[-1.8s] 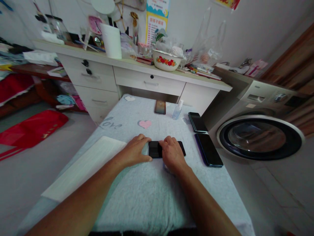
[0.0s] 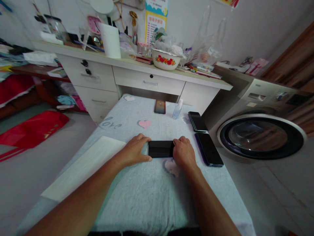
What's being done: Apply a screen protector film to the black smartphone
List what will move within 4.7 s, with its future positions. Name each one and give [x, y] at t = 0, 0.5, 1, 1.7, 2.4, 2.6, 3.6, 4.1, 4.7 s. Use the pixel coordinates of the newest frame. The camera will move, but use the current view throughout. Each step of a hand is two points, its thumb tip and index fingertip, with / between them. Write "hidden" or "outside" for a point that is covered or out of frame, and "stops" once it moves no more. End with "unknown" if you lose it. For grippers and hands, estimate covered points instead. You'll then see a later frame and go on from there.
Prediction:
right hand: [178, 145]/[174, 145] [166, 147]/[162, 146] [159, 147]/[155, 146] [154, 149]/[150, 146] [154, 148]/[149, 145] [153, 147]/[150, 144] [154, 146]/[149, 144] [154, 147]/[149, 144] [155, 155]/[151, 156]

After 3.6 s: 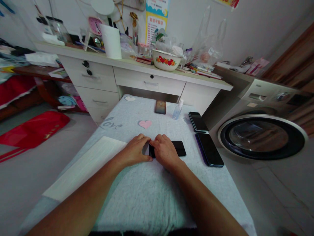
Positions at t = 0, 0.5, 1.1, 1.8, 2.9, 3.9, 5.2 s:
right hand: [154, 146]/[149, 144] [154, 148]/[150, 145] [156, 155]/[152, 156] [157, 159]/[150, 161] [157, 159]/[152, 162] [157, 159]/[153, 159] [169, 157]/[163, 155]

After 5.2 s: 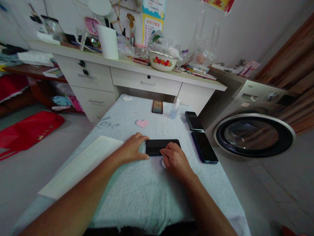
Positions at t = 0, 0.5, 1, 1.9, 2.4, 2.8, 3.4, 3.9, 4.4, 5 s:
right hand: [165, 154]/[160, 153] [163, 157]/[156, 156] [172, 154]/[165, 152] [168, 155]/[162, 155] [175, 154]/[171, 155] [177, 152]/[174, 155] [174, 149]/[171, 150] [175, 152]/[171, 153] [173, 150]/[169, 151] [170, 148]/[166, 148]

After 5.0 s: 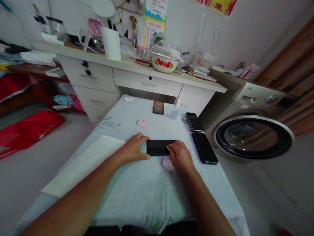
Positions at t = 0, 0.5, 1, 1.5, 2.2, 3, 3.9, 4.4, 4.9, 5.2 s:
right hand: [171, 149]/[167, 148] [166, 150]/[161, 150] [161, 152]/[157, 151] [161, 152]/[157, 154] [156, 152]/[151, 152] [163, 146]/[160, 147] [156, 149]/[151, 148] [158, 147]/[154, 147] [159, 149]/[153, 148] [163, 145]/[159, 143]

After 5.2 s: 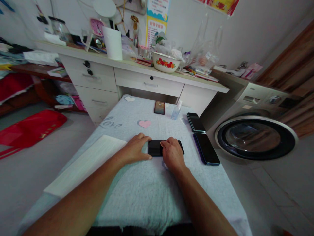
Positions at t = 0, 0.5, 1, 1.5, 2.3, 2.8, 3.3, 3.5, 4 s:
right hand: [164, 145]/[161, 144] [158, 149]/[153, 148] [167, 143]/[164, 144] [159, 146]/[154, 145] [156, 147]/[151, 147] [156, 142]/[151, 142] [154, 146]/[147, 146] [154, 144]/[147, 143] [154, 145]/[147, 145]

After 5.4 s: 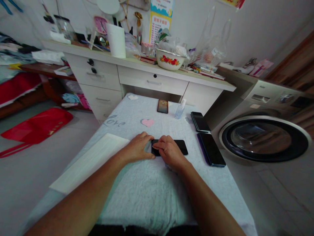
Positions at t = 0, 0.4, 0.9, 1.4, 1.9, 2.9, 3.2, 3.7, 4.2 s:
right hand: [158, 147]/[153, 149] [160, 142]/[156, 143] [160, 141]/[156, 143] [169, 140]/[166, 143] [160, 143]/[156, 144] [163, 147]/[157, 147] [162, 152]/[155, 154] [164, 156]/[156, 161] [164, 151]/[158, 153]

